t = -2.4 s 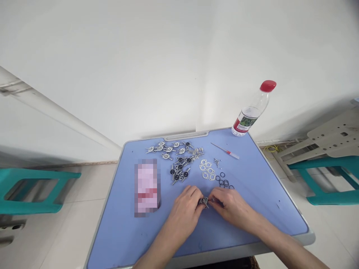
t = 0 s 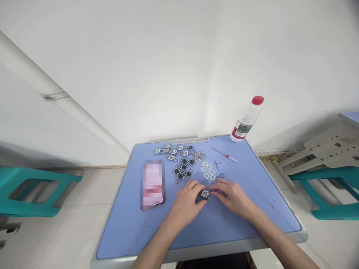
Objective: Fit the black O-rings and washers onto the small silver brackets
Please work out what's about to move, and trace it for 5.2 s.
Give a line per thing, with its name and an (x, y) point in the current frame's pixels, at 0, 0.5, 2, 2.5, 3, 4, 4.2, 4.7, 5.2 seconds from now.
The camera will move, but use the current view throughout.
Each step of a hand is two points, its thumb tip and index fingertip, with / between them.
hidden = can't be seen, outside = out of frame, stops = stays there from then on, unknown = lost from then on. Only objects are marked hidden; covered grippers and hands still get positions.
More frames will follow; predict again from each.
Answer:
right hand: (214, 191)/(210, 192) (217, 193)/(213, 196) (213, 198)/(212, 203) (218, 194)/(212, 193) (218, 197)/(214, 200) stops

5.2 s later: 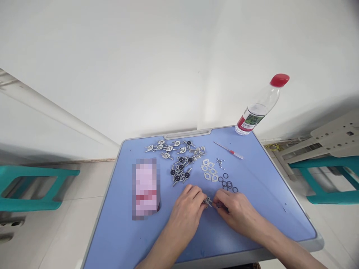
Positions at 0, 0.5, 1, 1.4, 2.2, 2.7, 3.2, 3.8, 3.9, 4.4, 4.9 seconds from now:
small L-shaped hex key: hidden hidden hidden hidden hidden hidden hidden (231, 197) (228, 205) (215, 200) (212, 203)
right hand: (221, 203)/(217, 207) (234, 179)/(232, 181) (232, 168)/(228, 169) (227, 168)/(224, 169) (212, 196)/(207, 199) (212, 199)/(209, 205) (219, 204)/(207, 205) (229, 187)/(222, 194) (232, 183)/(224, 193) (222, 192)/(218, 196) (218, 196)/(218, 201)

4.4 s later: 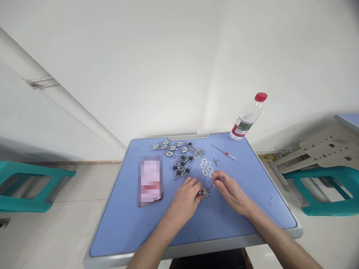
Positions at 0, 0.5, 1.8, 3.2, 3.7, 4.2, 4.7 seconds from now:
right hand: (216, 179)/(214, 185) (214, 183)/(213, 188) (208, 189)/(201, 184) (210, 189)/(202, 182) (210, 187)/(202, 179) (209, 189)/(203, 183) (214, 186)/(207, 180)

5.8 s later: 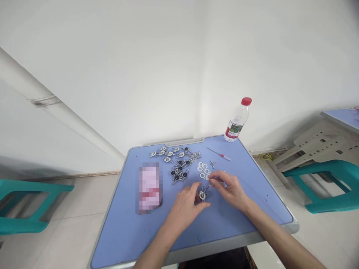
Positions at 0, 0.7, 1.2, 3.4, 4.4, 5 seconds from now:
small L-shaped hex key: (208, 188) (214, 181) (217, 190) hidden hidden hidden
left hand: (206, 203)/(203, 187) (204, 199)/(209, 197) (204, 200)/(206, 203) (203, 193)/(203, 194) stops
right hand: (213, 180)/(210, 180) (222, 172)/(219, 170) (220, 179)/(215, 178) unknown

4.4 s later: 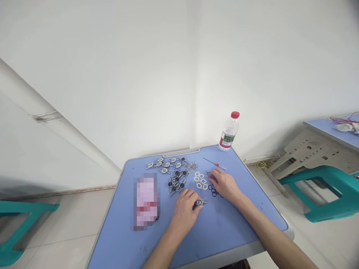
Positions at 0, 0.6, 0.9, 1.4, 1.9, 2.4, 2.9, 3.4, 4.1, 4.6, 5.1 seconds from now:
small L-shaped hex key: hidden hidden hidden hidden hidden (217, 199) (207, 196) (204, 197) stops
right hand: (212, 178)/(210, 178) (205, 198)/(204, 202) (204, 199)/(204, 202) (202, 200)/(205, 202) (203, 200)/(205, 200) (211, 183)/(205, 180) (210, 189)/(207, 192) (207, 190)/(205, 194) (206, 192)/(196, 188) (205, 195)/(195, 188) (206, 193)/(197, 188)

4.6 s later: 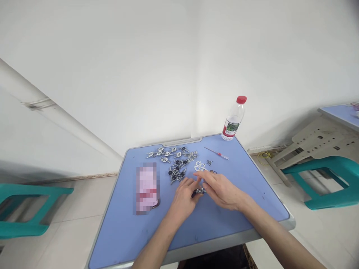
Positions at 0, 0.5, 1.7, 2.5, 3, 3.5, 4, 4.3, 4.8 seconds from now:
right hand: (205, 185)/(194, 177) (206, 182)/(196, 177) (202, 182)/(197, 181) (207, 178)/(198, 169) (206, 178)/(199, 173) (204, 182)/(193, 175) (197, 177)/(191, 176) (200, 176)/(197, 178) (200, 179)/(198, 180)

